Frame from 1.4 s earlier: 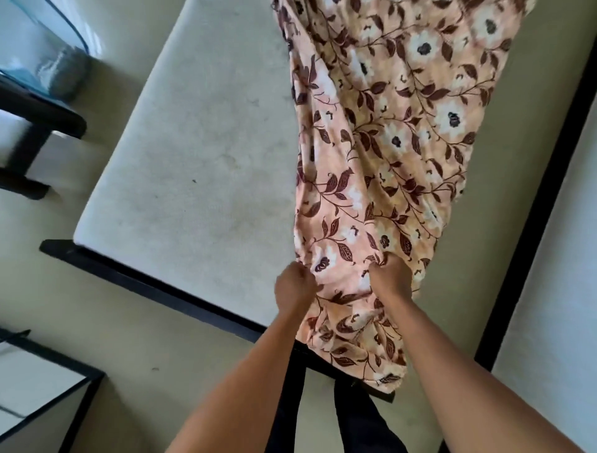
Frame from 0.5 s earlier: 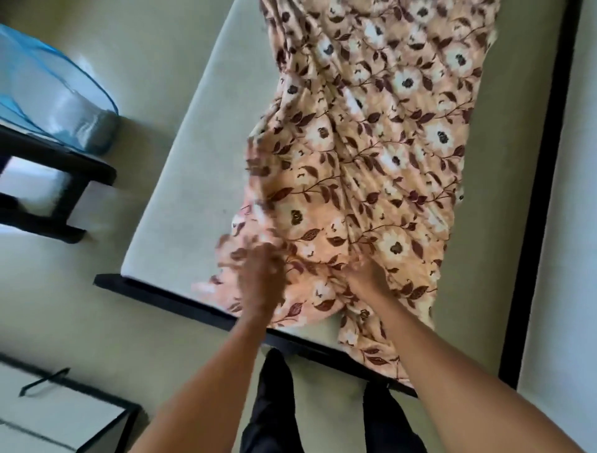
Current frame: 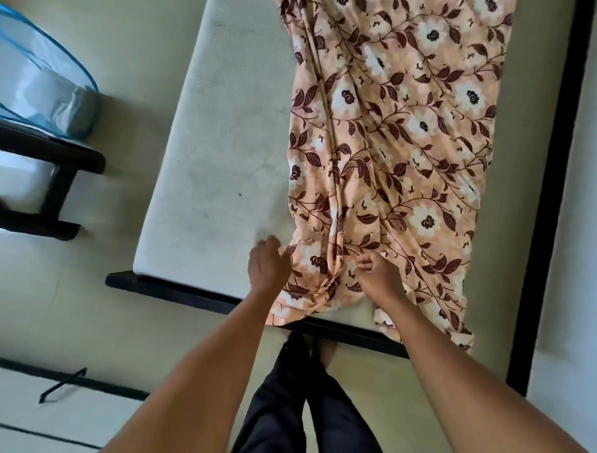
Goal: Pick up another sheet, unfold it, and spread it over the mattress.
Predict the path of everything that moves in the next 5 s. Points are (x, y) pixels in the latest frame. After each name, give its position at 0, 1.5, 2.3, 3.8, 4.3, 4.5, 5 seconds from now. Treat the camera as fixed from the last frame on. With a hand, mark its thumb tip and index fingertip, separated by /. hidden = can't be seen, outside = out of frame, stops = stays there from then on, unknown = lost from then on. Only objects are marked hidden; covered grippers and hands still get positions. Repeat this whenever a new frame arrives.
peach floral bedsheet: (392, 131) (242, 150) (378, 61) stops
left hand: (286, 252)/(277, 249) (85, 239)/(70, 230) (136, 288)/(149, 283) outside outside outside outside
right hand: (357, 269)/(357, 262) (169, 258)/(172, 254) (229, 330)/(236, 310) (19, 17)/(66, 13) outside outside outside

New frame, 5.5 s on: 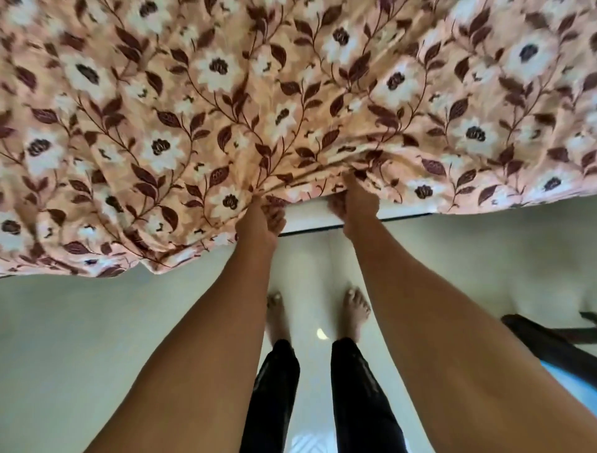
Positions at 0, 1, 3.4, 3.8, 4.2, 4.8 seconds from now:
peach floral bedsheet: (298, 107) (288, 135) hidden (317, 62) stops
left hand: (268, 196)/(274, 206) (244, 273)/(238, 282) unknown
right hand: (337, 180)/(340, 191) (378, 252)/(394, 258) (103, 286)/(107, 276) (148, 304)/(163, 284) (376, 360)/(390, 320) outside

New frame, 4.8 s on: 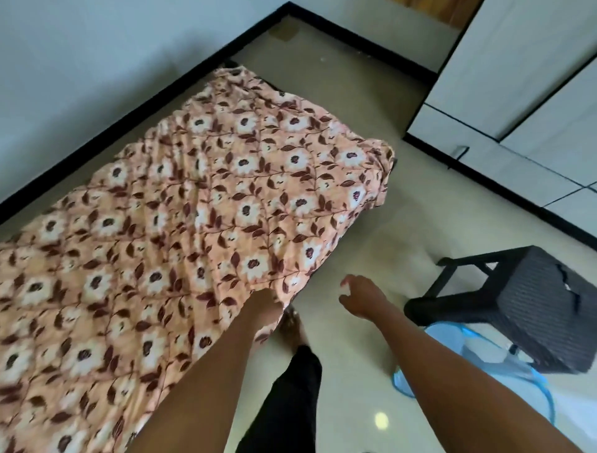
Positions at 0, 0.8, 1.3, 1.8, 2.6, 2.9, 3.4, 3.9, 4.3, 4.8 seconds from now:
peach floral bedsheet: (163, 252) (226, 253) (234, 257) (216, 256) (259, 177) (271, 166) (272, 165) (194, 206) stops
left hand: (278, 303)/(276, 302) (306, 288)/(308, 288) (288, 306)/(285, 297) (326, 313)/(330, 316) (326, 205)/(322, 196) (340, 186)/(339, 177) (353, 187)/(349, 176) (372, 127)/(361, 129) (356, 77)/(343, 75) (344, 35)/(331, 35)
right hand: (342, 298)/(344, 288) (314, 263)/(317, 262) (334, 253)/(326, 250) (359, 247)/(365, 246) (365, 182)/(372, 185) (380, 171)/(380, 177) (383, 173)/(380, 180) (404, 131)/(402, 135) (385, 69)/(381, 71) (366, 28)/(360, 32)

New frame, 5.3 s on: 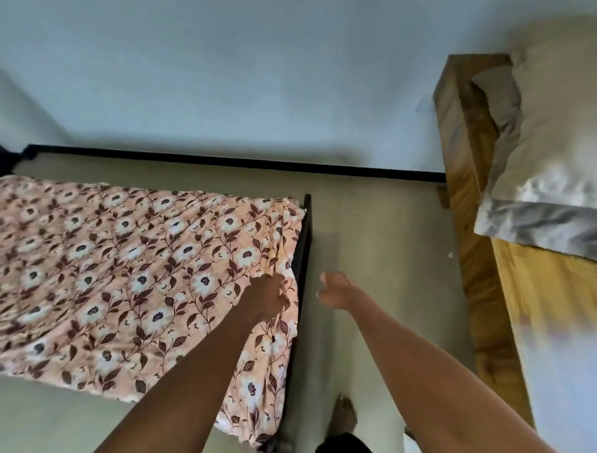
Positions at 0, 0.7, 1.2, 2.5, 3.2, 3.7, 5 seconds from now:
peach floral bedsheet: (131, 280) (131, 280) (131, 280) (208, 276) (209, 289) (216, 287) (137, 243)
left hand: (284, 297)/(281, 280) (295, 228)/(291, 220) (274, 189)/(272, 192) (304, 195)/(307, 194) (300, 203)/(298, 202) (284, 205)/(280, 199) (243, 157)/(235, 155)
right hand: (324, 292)/(326, 281) (330, 216)/(330, 209) (304, 179)/(304, 180) (291, 198)/(299, 198) (301, 206)/(303, 205) (293, 204)/(296, 203) (262, 145)/(257, 150)

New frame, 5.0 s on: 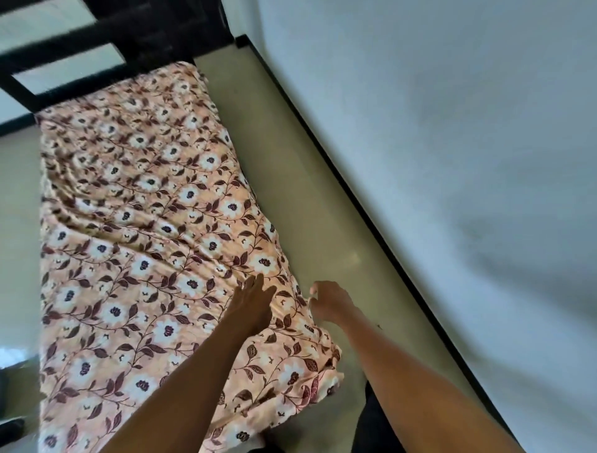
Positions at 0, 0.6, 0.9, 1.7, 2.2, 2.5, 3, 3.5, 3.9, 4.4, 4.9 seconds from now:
peach floral bedsheet: (154, 234) (154, 234) (154, 234) (164, 216) (146, 177) (142, 154) (138, 138) (133, 117) (129, 110) (129, 110) (133, 107)
left hand: (268, 306)/(273, 283) (305, 245)/(297, 231) (270, 236)/(263, 229) (230, 210)/(224, 209) (211, 171)/(206, 172) (204, 141)/(200, 142) (191, 108)/(188, 107) (182, 96)/(180, 93) (176, 88)/(173, 86) (176, 78)/(172, 75) (184, 84)/(180, 82)
right hand: (320, 303)/(315, 295) (341, 219)/(338, 217) (296, 198)/(294, 198) (242, 175)/(250, 175) (225, 142)/(229, 142) (216, 123)/(219, 124) (202, 106)/(208, 107) (200, 84)/(202, 84) (189, 70)/(194, 73) (188, 67)/(192, 69) (189, 62)/(193, 60)

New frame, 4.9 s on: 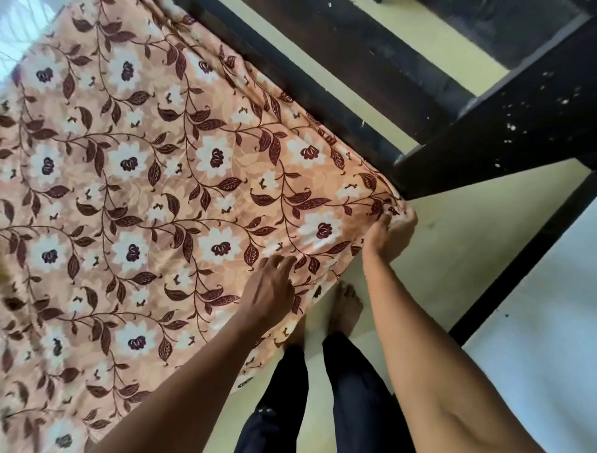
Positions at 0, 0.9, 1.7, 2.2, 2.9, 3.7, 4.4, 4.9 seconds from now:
peach floral bedsheet: (149, 224) (91, 288) stops
left hand: (283, 283)/(293, 259) (138, 406)/(117, 342) outside outside outside outside outside/(263, 396) (349, 347)/(311, 302)
right hand: (389, 211)/(408, 206) (202, 326)/(226, 316) outside outside outside outside outside/(461, 382) (469, 293)/(408, 242)

